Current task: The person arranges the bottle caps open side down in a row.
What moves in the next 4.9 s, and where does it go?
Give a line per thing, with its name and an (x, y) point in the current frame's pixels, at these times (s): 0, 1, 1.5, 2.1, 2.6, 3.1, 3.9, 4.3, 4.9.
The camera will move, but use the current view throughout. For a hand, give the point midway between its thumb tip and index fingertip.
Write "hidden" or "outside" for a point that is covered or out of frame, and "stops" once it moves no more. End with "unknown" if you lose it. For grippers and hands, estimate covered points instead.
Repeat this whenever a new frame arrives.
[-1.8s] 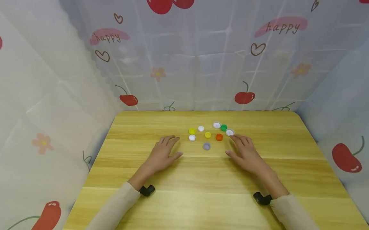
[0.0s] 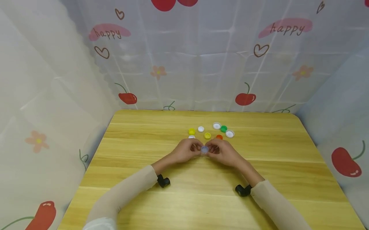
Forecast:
gray-blue bottle cap: (205, 149) (206, 156) (205, 155) (206, 160) (206, 156) (205, 154) (184, 159) (175, 158) (172, 157)
left hand: (205, 151) (203, 156) (202, 157) (205, 161) (205, 158) (203, 156) (184, 160) (175, 159) (173, 158)
right hand: (207, 151) (208, 158) (207, 156) (209, 160) (208, 157) (206, 155) (185, 160) (176, 159) (173, 158)

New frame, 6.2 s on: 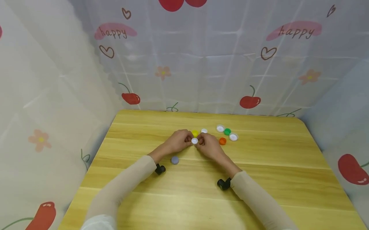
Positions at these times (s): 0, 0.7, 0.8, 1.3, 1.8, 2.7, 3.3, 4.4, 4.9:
white bottle cap with purple logo: (194, 141) (196, 149) (196, 151) (199, 153) (201, 156) (198, 153) (199, 154) (195, 156) (187, 161)
left hand: (195, 142) (196, 150) (196, 153) (198, 154) (199, 156) (197, 154) (196, 154) (195, 158) (187, 163)
right hand: (198, 142) (198, 150) (198, 153) (202, 156) (204, 157) (204, 153) (203, 154) (197, 159) (188, 163)

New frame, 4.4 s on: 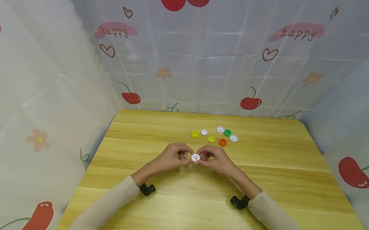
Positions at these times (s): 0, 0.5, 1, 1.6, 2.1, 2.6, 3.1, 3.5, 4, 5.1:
white bottle cap with purple logo: (195, 157) (186, 162) stops
yellow bottle cap: (195, 135) (195, 135) (195, 135) (195, 135) (195, 135) (194, 135) (194, 136) (198, 144) (203, 156) (203, 156)
left hand: (195, 159) (187, 164) (185, 163) (186, 156) (192, 138) (194, 136) (195, 137) (199, 146) (202, 157) (200, 156)
right hand: (197, 160) (188, 164) (186, 162) (194, 153) (199, 135) (197, 135) (197, 136) (202, 145) (206, 157) (206, 158)

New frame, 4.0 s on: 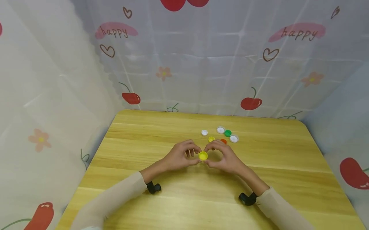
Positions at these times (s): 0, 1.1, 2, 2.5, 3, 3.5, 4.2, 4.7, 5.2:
yellow bottle cap: (203, 156) (203, 157) (203, 157) (204, 155) (205, 154) (199, 160) (196, 163) stops
left hand: (202, 157) (200, 156) (201, 157) (202, 156) (203, 156) (198, 161) (195, 165) (197, 162) (202, 137)
right hand: (206, 158) (206, 158) (206, 156) (207, 155) (208, 155) (202, 162) (198, 165) (201, 160) (207, 138)

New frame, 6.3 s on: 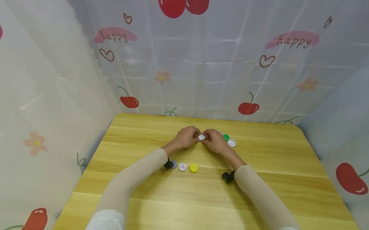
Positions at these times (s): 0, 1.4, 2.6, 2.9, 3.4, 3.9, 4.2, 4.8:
white bottle cap with green print: (201, 137) (205, 155) (204, 158) (203, 157) (202, 158) (203, 157) (204, 161) (204, 167)
left hand: (202, 138) (203, 157) (202, 159) (201, 158) (202, 160) (202, 160) (203, 163) (205, 168)
right hand: (203, 138) (207, 157) (208, 155) (207, 158) (206, 159) (206, 159) (205, 163) (206, 169)

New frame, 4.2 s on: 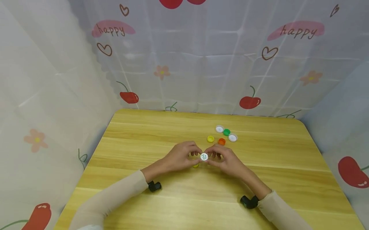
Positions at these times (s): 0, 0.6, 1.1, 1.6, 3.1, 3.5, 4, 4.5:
yellow bottle cap: (210, 139) (210, 139) (210, 139) (210, 139) (209, 143) (209, 150) (209, 153) (207, 155)
left hand: (204, 159) (206, 164) (204, 164) (206, 157) (209, 143) (209, 151) (207, 153) (204, 155)

